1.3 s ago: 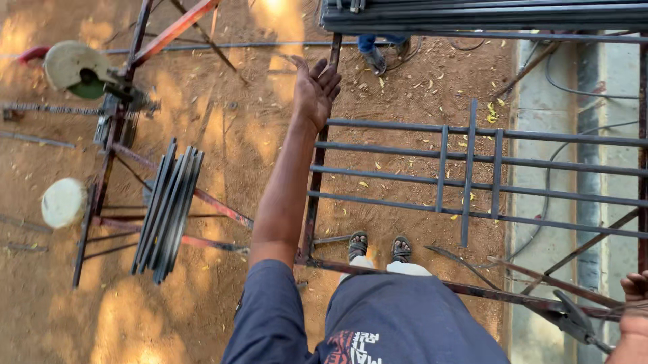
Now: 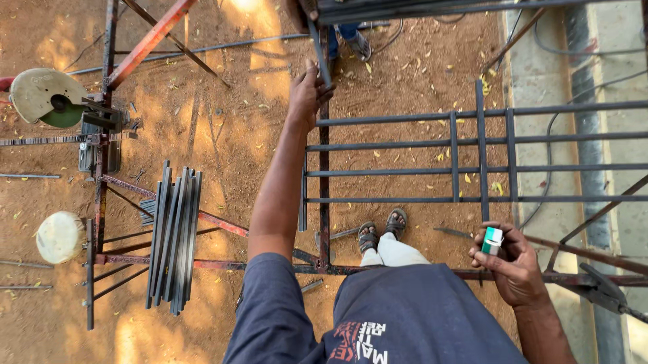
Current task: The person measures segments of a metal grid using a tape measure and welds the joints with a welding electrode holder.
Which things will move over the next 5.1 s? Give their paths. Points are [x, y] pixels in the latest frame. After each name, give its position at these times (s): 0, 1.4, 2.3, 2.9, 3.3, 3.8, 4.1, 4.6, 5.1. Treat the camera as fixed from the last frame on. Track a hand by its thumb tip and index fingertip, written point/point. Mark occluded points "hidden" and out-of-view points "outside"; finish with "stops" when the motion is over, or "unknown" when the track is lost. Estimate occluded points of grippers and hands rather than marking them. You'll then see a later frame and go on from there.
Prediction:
green and white tape measure: [492, 242] [453, 242] [470, 203] [482, 178] [460, 142] [453, 142] [466, 141] [550, 167] [525, 157]
short dark steel bar: [319, 53] [361, 173] [365, 178] [365, 178] [367, 180] [368, 182] [367, 188] [367, 181] [371, 176]
left hand: [309, 64]/[325, 73] [366, 178]/[363, 175] [366, 180]/[364, 175] [369, 186]/[367, 179] [370, 187]/[370, 184] [369, 190]/[370, 185] [370, 191]/[363, 182] [359, 170]/[350, 167] [369, 181]/[363, 163]
right hand: [483, 256]/[486, 227] [455, 243]/[450, 225] [507, 281]/[513, 320] [472, 195]/[468, 183] [441, 158]/[448, 151] [436, 156]/[441, 152] [444, 152]/[448, 146] [525, 182]/[528, 175] [505, 168]/[509, 165]

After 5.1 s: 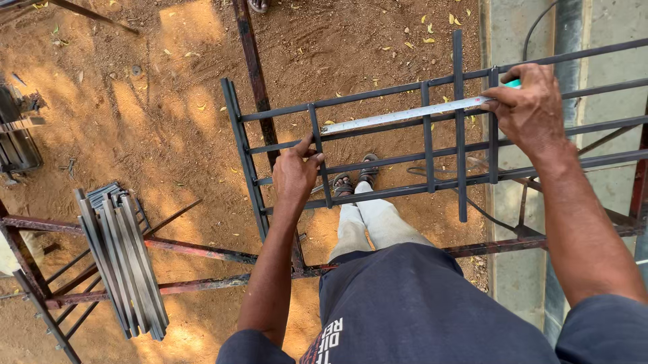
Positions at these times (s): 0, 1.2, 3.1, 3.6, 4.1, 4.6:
green and white tape measure: [511, 88] [507, 90] hidden [563, 139] [561, 132] [557, 144]
short dark steel bar: [320, 155] [319, 152] [283, 159] stops
left hand: [321, 157]/[310, 134] [320, 155]/[307, 129] outside outside outside outside

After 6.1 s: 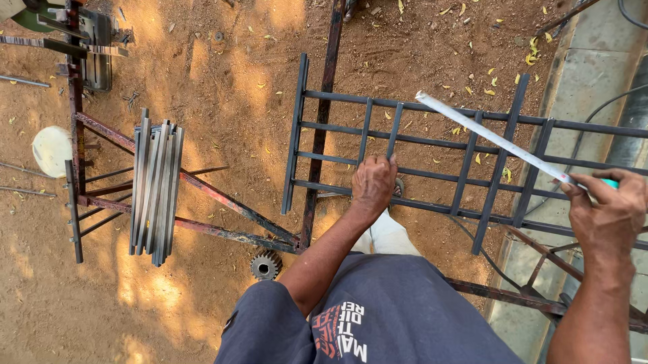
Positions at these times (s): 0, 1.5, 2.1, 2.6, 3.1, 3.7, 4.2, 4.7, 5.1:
green and white tape measure: [603, 187] [593, 143] [584, 143] [583, 141] [587, 144] [569, 139] stops
left hand: [394, 159]/[385, 169] [399, 173]/[387, 168] [394, 169]/[384, 167] [392, 169]/[383, 168] [392, 170]/[383, 166] [389, 162]/[364, 140] stops
right hand: [570, 192]/[577, 184] [570, 157]/[568, 152] [561, 152]/[559, 151] [560, 151]/[557, 150] [564, 155]/[561, 150] [547, 157]/[550, 151] [548, 153]/[548, 145] stops

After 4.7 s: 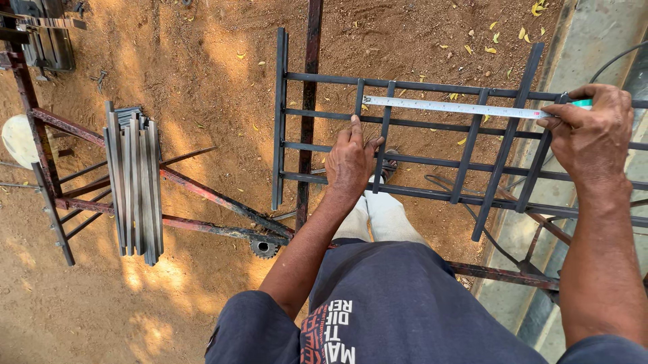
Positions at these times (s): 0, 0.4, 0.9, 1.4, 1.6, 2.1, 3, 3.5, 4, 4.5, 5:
green and white tape measure: [578, 107] [578, 108] [578, 110] [579, 110] [592, 111] outside [511, 174] [462, 166] [457, 167] stops
short dark steel bar: [355, 131] [357, 129] [357, 130] [358, 131] [356, 131] [363, 128] [355, 119] [358, 117] [358, 113] stops
left hand: [382, 141]/[354, 117] [381, 140]/[354, 115] [382, 140]/[356, 115] [384, 141]/[356, 116] [382, 141]/[353, 116] [377, 139]/[355, 118] [366, 173]/[347, 169] [362, 175]/[350, 172] stops
right hand: [549, 129]/[553, 118] [549, 131]/[552, 118] [549, 130]/[554, 118] [548, 127]/[551, 120] [557, 123]/[560, 116] [608, 168]/[616, 157] [486, 181]/[493, 176] [437, 174]/[446, 171] [432, 175]/[441, 170] stops

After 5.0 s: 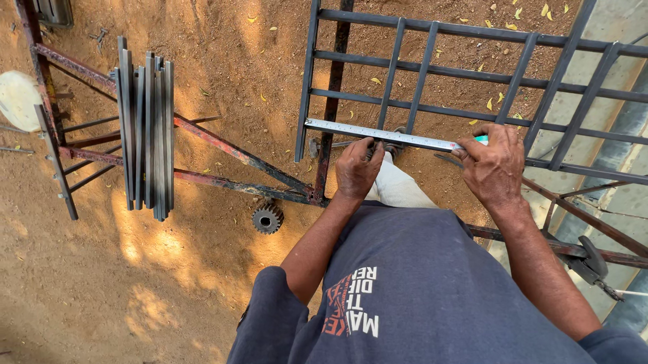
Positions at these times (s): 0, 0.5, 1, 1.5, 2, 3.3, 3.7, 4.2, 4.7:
green and white tape measure: [480, 143] [479, 141] [567, 144] [598, 156] [588, 151] [591, 144] [568, 139] stops
short dark steel bar: [390, 78] [390, 82] [398, 73] [376, 68] [376, 68] [376, 68] [383, 58] stops
short dark steel bar: [420, 81] [420, 81] [420, 81] [417, 76] [436, 74] [438, 74] [424, 76] stops
left hand: [380, 146]/[372, 141] [381, 147]/[372, 142] [387, 150]/[376, 143] [395, 141]/[383, 130] [391, 136]/[384, 129] [387, 137]/[375, 127] [384, 135]/[368, 125] [384, 134]/[360, 120] [383, 134]/[363, 121]
right hand: [453, 152]/[459, 143] [453, 152]/[460, 145] [530, 155]/[537, 149] [568, 164]/[570, 159] [557, 159]/[562, 154] [559, 152]/[562, 149] [535, 149]/[543, 144] stops

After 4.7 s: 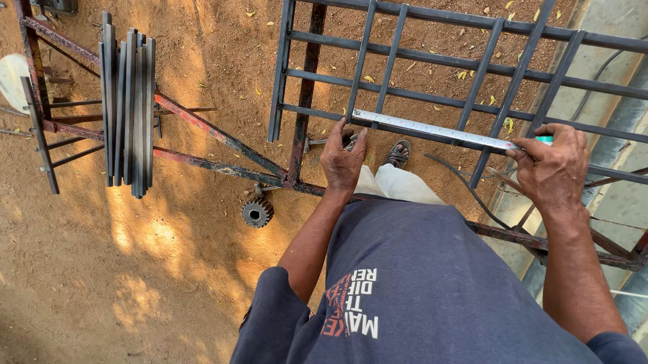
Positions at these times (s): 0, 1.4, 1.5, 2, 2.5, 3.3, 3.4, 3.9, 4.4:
green and white tape measure: [542, 144] [593, 85] [599, 88] [513, 65] [480, 67] stops
short dark steel bar: [360, 62] [367, 77] [365, 80] [360, 91] stops
left hand: [365, 133]/[345, 119] [387, 99]/[362, 79] [385, 95]/[361, 79] [373, 86]/[358, 75] [371, 82]/[358, 75] [371, 85]/[363, 78] stops
right hand: [511, 154]/[516, 149] [560, 107]/[566, 98] [565, 108]/[570, 99] [485, 84]/[492, 79] [452, 82]/[460, 78] stops

